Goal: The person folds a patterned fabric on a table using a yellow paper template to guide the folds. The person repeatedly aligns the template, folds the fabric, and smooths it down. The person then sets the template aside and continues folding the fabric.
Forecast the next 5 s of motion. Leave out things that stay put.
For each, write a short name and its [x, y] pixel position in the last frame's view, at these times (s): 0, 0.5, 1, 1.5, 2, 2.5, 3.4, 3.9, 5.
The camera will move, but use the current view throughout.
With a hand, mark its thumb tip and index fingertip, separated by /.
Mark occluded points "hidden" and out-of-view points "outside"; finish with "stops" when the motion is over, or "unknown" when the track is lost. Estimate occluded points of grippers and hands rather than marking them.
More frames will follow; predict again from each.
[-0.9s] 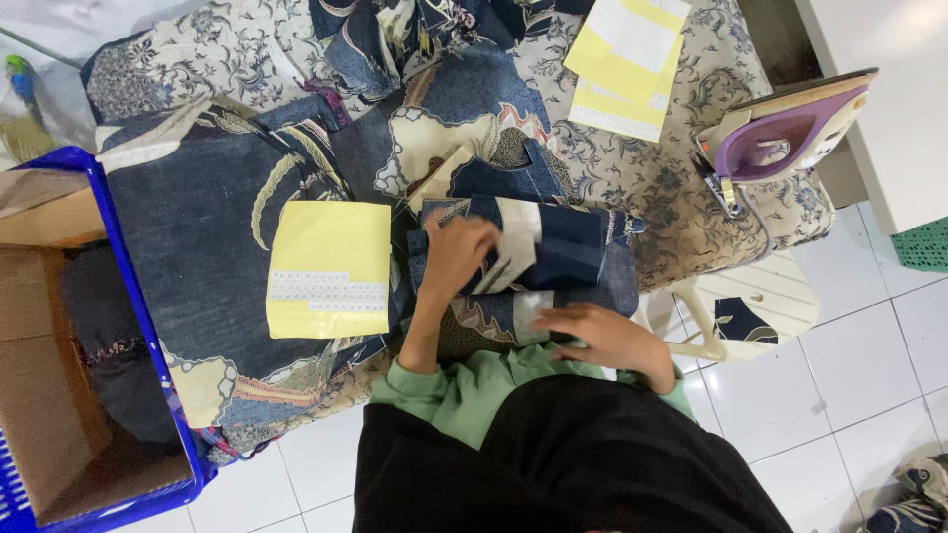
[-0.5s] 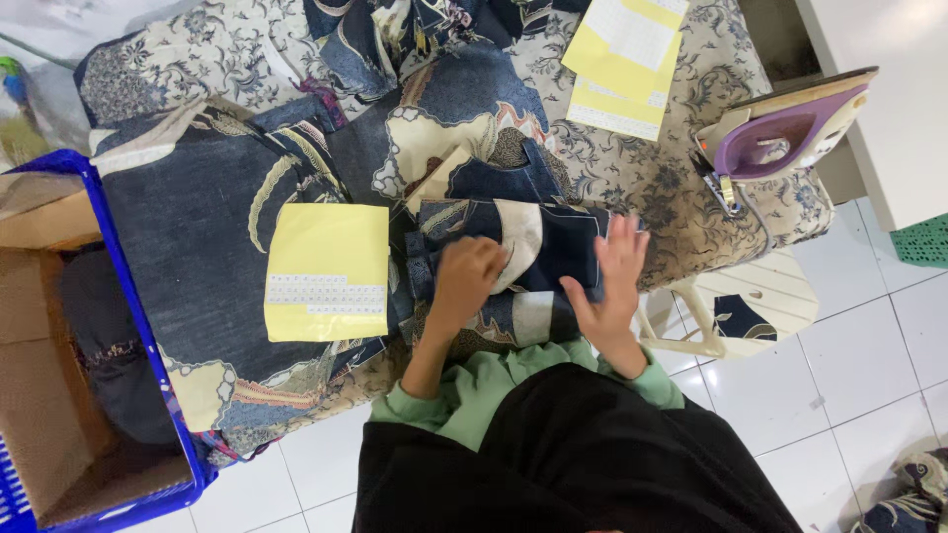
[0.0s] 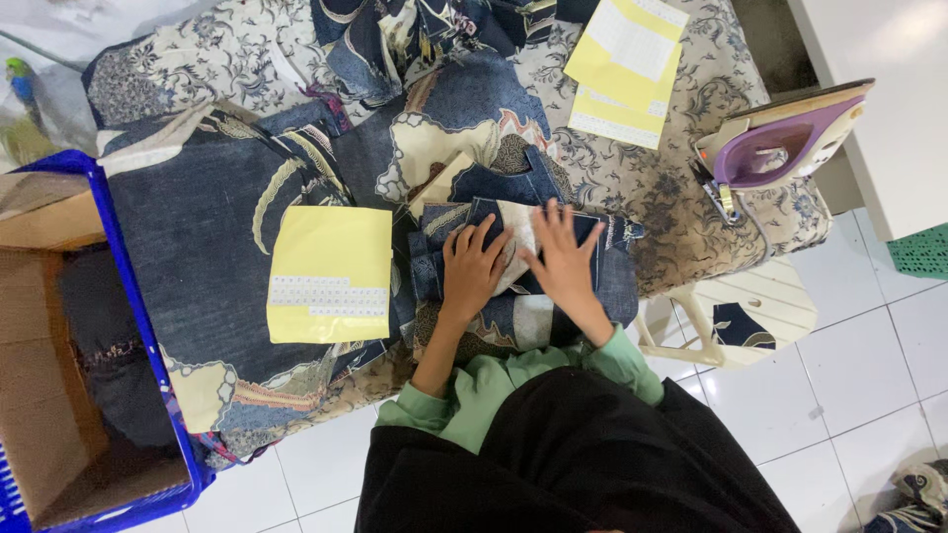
yellow paper sheet with white labels: [330, 274] [330, 274] [330, 274] [330, 274] [310, 271] [348, 318] [592, 110] [583, 86] [583, 86]
folded stack of blue patterned fabric: [523, 275] [526, 271] [520, 275] [526, 281] [517, 283] [525, 289] [519, 271] [502, 268] [508, 269]
left hand: [503, 255]/[508, 229] [505, 253]/[512, 230] [503, 256]/[507, 237] [440, 339]/[432, 328] [344, 345]/[352, 349] [375, 371]/[373, 378] [465, 304]/[456, 304] [471, 289]/[427, 274] [412, 330]/[393, 338]
right hand: [520, 249]/[541, 205] [520, 245]/[539, 207] [521, 252]/[538, 215] [530, 251]/[545, 212] [629, 298]/[633, 271] [613, 286]/[611, 263] [632, 158]/[621, 160] [609, 226]/[605, 222] [605, 303]/[582, 302]

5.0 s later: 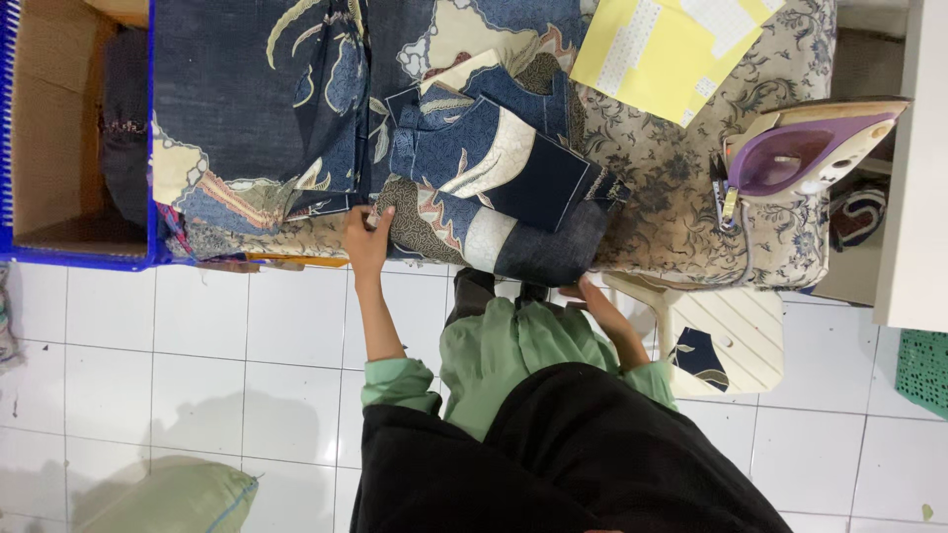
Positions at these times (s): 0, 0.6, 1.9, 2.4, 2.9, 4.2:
folded stack of blue patterned fabric: [499, 197] [508, 229] [505, 174] [486, 184] [489, 188] [488, 195]
left hand: [391, 209]/[373, 212] [427, 285]/[410, 299] [398, 214]/[388, 201] [400, 187]/[389, 194] [397, 187]/[381, 195] [373, 96]/[375, 75]
right hand: [574, 266]/[557, 267] [619, 262]/[608, 249] [604, 173]/[615, 151] [553, 156]/[569, 142] [556, 159]/[574, 147] [551, 158]/[595, 161]

